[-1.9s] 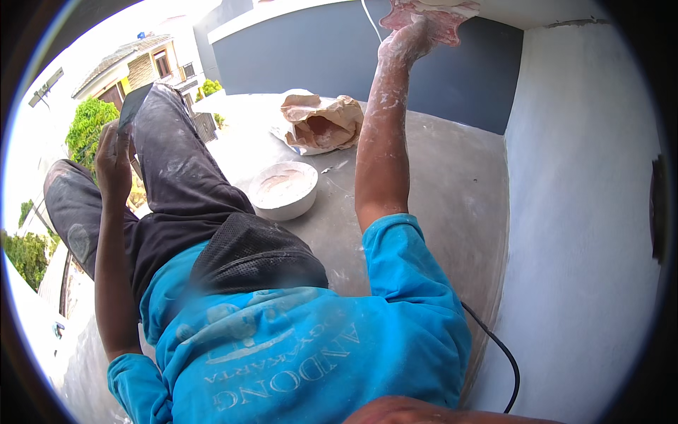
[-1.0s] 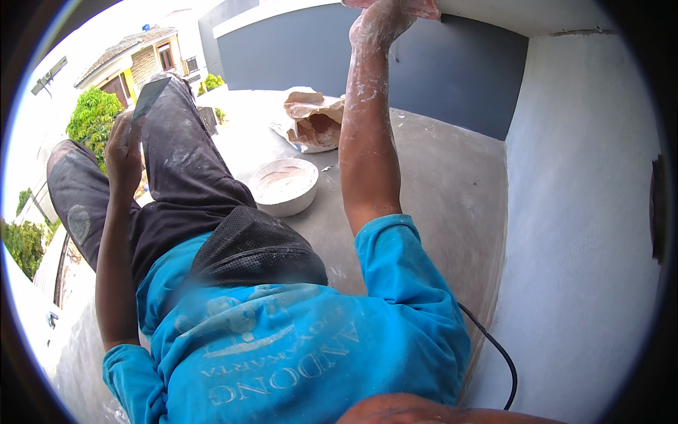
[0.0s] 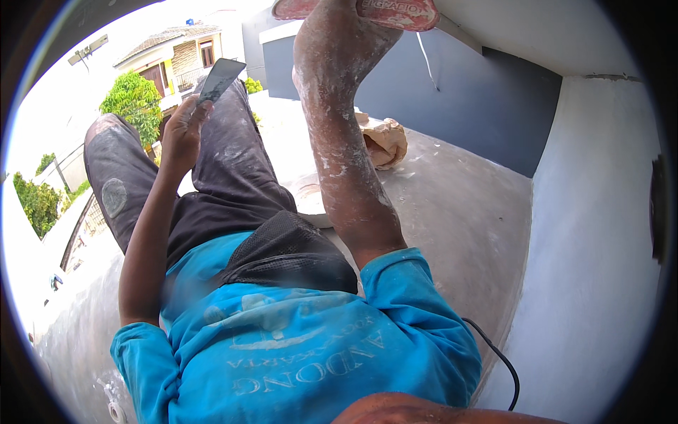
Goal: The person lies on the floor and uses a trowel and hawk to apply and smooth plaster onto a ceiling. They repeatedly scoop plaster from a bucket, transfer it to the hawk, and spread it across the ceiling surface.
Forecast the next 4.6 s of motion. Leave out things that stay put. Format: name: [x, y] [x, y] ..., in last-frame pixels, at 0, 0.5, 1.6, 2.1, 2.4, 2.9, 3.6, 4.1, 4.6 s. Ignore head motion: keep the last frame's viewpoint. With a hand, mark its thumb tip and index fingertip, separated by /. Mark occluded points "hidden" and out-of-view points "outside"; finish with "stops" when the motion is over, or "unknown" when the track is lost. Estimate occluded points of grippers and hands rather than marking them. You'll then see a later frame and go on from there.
wide red plastic plaster spreader: [371, 8] [401, 76] [373, 89] [333, 93] [356, 83] [322, 89] [353, 84] [339, 90] [354, 89]
narrow metal putty knife: [212, 90] [238, 90] [275, 95] [289, 86] [268, 89] [275, 83] [300, 110] [287, 90] [275, 99]
left hand: [204, 105]/[208, 100] [225, 90]/[241, 106] [261, 93]/[270, 102] [272, 88]/[281, 94] [254, 89]/[266, 102] [261, 81]/[274, 88] [288, 108]/[297, 116] [274, 83]/[282, 107] [267, 93]/[275, 114]
right hand: outside [389, 96]/[388, 92] [357, 114]/[357, 109] [330, 118]/[330, 90] [350, 117]/[352, 106] [324, 124]/[326, 104] [339, 120]/[339, 105] [340, 119]/[339, 109] [347, 126]/[354, 118]

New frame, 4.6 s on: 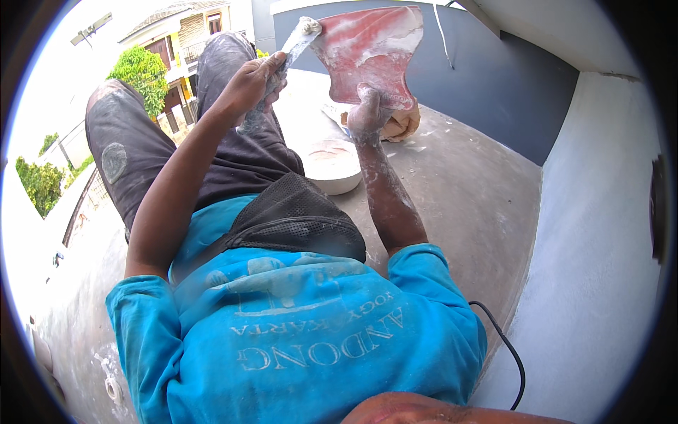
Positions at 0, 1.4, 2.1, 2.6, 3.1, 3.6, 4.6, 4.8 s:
wide red plastic plaster spreader: [369, 53] [308, 62] [391, 41] [486, 16] [477, 9] [507, 29] hidden hidden
narrow metal putty knife: [286, 58] [232, 57] [232, 81] [226, 80] [226, 89] [228, 80] [219, 91] [217, 90]
left hand: [278, 52]/[286, 73] [225, 56]/[234, 54] [227, 76]/[236, 67] [223, 69]/[236, 76] [223, 65]/[233, 95] [223, 63]/[230, 93] [218, 71]/[223, 105] [214, 69]/[221, 101]
right hand: [361, 89]/[367, 82] [343, 67]/[323, 57] [432, 68]/[414, 47] [499, 10]/outside outside [502, 24]/[518, 29] outside outside

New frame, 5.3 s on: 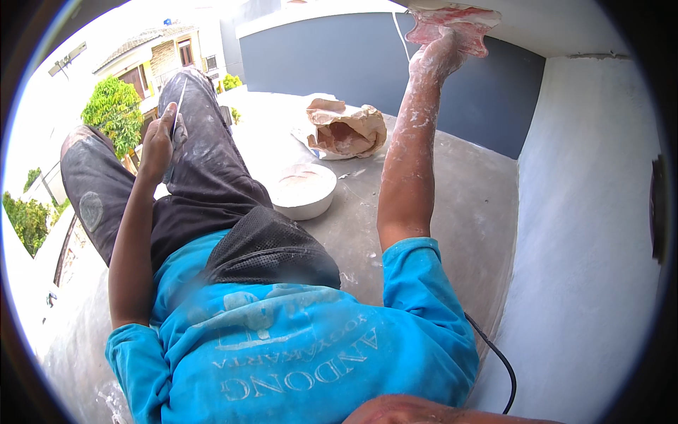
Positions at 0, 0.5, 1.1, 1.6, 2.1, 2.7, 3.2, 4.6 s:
wide red plastic plaster spreader: [452, 25] [419, 3] outside [397, 13] [430, 2] [472, 31] [448, 12] hidden
narrow metal putty knife: [177, 112] [167, 117] [153, 124] [155, 124] [155, 122] [157, 119] stops
left hand: [165, 109]/[175, 135] [161, 111]/[169, 144] [147, 109]/[157, 140] [148, 114]/[158, 141] stops
right hand: [436, 28]/[455, 26] [409, 5]/[426, 3] outside [396, 23]/outside outside [461, 33]/[473, 31] [433, 17]/[446, 15] outside

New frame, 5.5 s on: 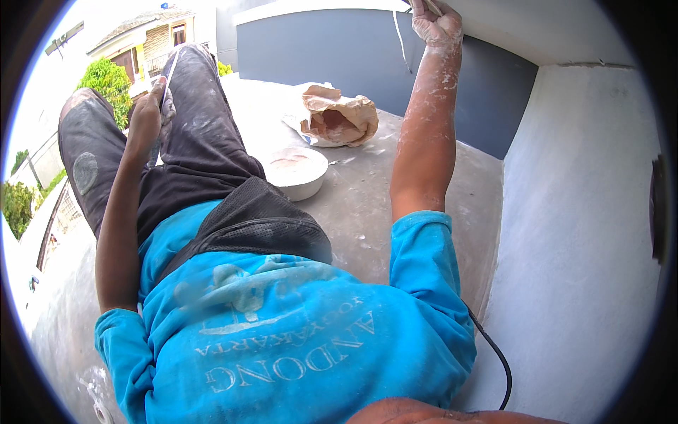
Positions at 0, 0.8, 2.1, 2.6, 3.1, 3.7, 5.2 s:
wide red plastic plaster spreader: [432, 6] outside [468, 12] [449, 15] outside hidden outside
right hand: outside outside [465, 14]/[478, 7] [439, 13]/[452, 13] outside outside outside

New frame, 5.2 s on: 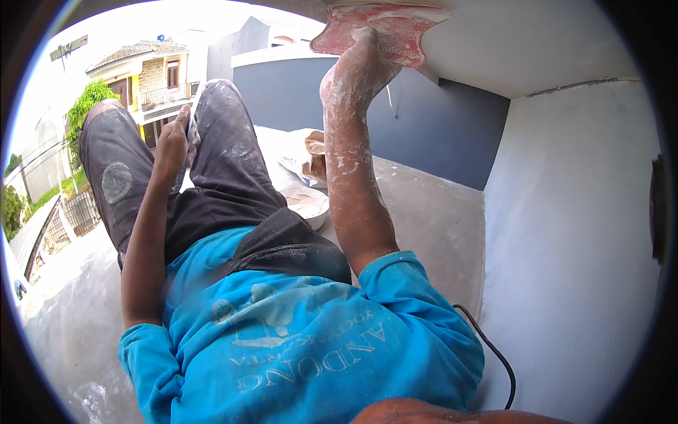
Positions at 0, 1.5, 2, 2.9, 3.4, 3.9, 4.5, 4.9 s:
wide red plastic plaster spreader: [376, 28] [390, 50] [386, 39] [423, 34] [413, 72] [444, 74] [423, 56] [409, 36]
narrow metal putty knife: [193, 114] [179, 126] stops
left hand: [183, 109]/[191, 136] [173, 106]/[182, 129] [174, 105]/[180, 131] [175, 104]/[182, 130] [169, 106]/[178, 128] [169, 108]/[181, 130] [170, 114]/[182, 133] [171, 116]/[187, 120]
right hand: [358, 34]/[385, 32] [414, 46]/[402, 20] [420, 33]/[398, 8] [405, 30]/[413, 29] [427, 77]/[424, 61] [433, 72]/[445, 71] [410, 56]/[423, 51] [394, 29]/[412, 24]

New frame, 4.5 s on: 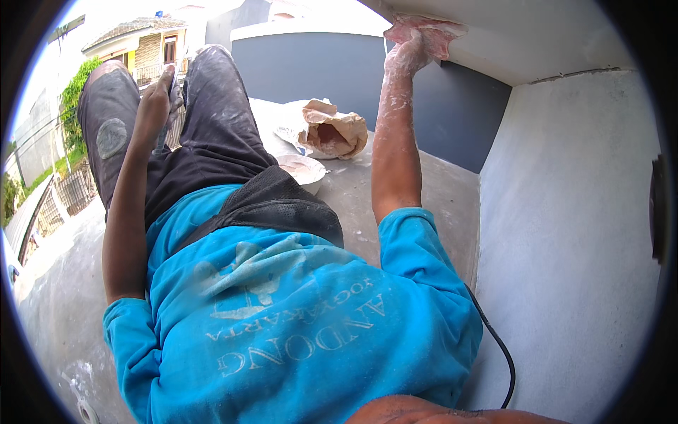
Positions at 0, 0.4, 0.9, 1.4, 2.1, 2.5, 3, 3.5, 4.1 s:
wide red plastic plaster spreader: [425, 32] [412, 10] [429, 32] [443, 52] [424, 32] [401, 8] [380, 2] [483, 90] [568, 57]
narrow metal putty knife: [174, 87] [175, 87] [174, 89] [178, 88] [176, 90] [178, 91] [177, 89] [164, 96] [169, 90]
right hand: [411, 30]/[425, 27] [397, 2]/outside outside [433, 54]/[446, 53] [411, 32]/[431, 29] [384, 9]/[407, 6] outside [455, 84]/[468, 87] [540, 33]/[577, 62]

